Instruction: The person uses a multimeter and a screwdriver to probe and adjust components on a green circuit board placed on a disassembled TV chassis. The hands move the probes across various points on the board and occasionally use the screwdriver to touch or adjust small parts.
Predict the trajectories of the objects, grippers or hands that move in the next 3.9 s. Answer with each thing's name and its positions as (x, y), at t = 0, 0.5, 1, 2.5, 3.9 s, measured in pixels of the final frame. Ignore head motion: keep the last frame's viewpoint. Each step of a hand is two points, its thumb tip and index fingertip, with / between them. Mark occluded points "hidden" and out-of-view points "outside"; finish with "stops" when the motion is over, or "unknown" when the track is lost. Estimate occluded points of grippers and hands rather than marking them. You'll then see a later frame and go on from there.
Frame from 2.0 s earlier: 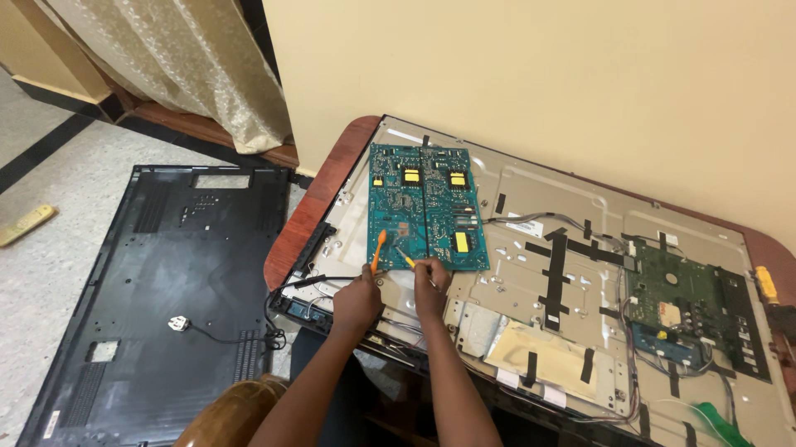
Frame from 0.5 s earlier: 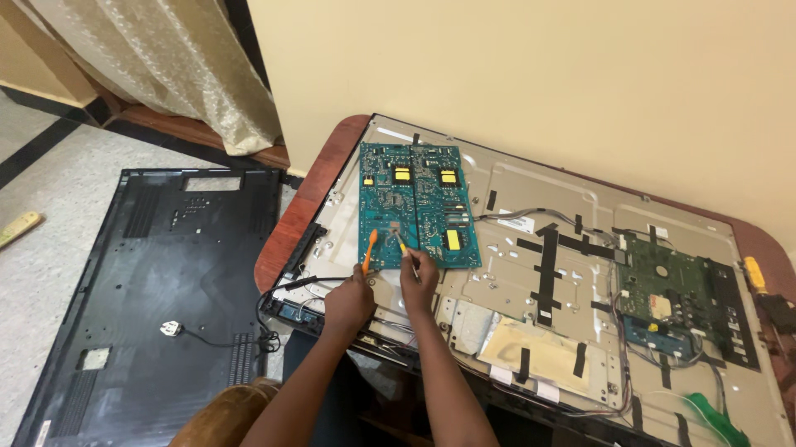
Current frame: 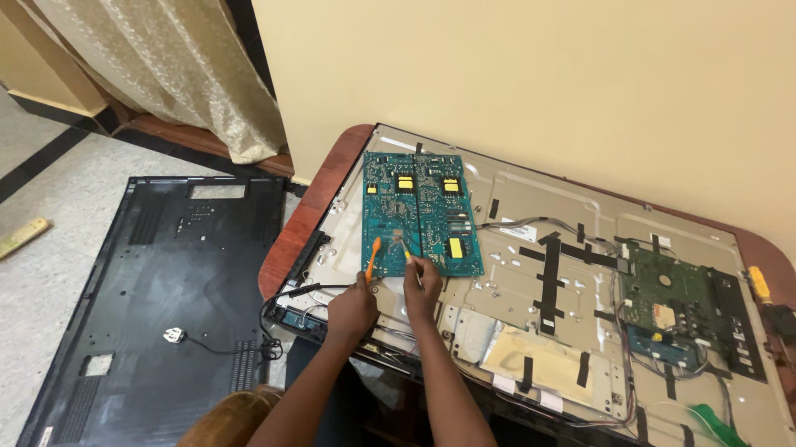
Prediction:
orange toothbrush: (372, 260) (373, 259) (372, 259) (399, 247) (388, 255)
left hand: (369, 294)/(358, 274) (370, 294)/(357, 274) (371, 292)/(357, 273) (399, 282)/(390, 265) (408, 276)/(400, 270)

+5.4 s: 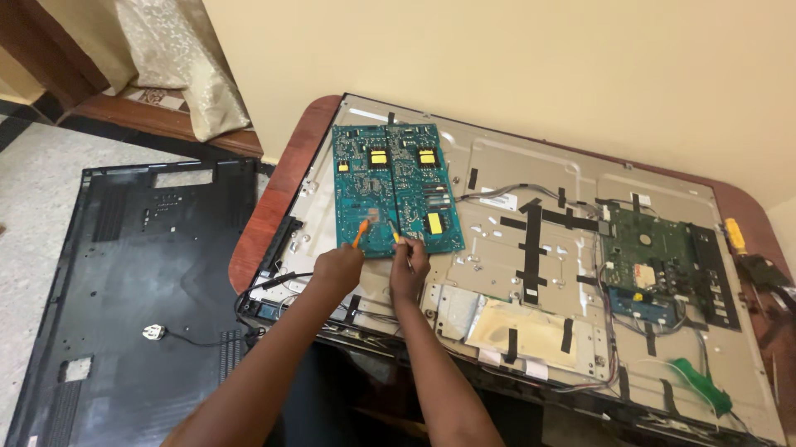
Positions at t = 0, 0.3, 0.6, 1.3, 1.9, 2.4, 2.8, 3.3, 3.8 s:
left hand: (348, 267)/(350, 266) (351, 268)/(349, 262) (352, 270)/(350, 261) (345, 274)/(332, 246) stops
right hand: (403, 243)/(401, 241) (402, 241)/(400, 242) (393, 244)/(393, 244) stops

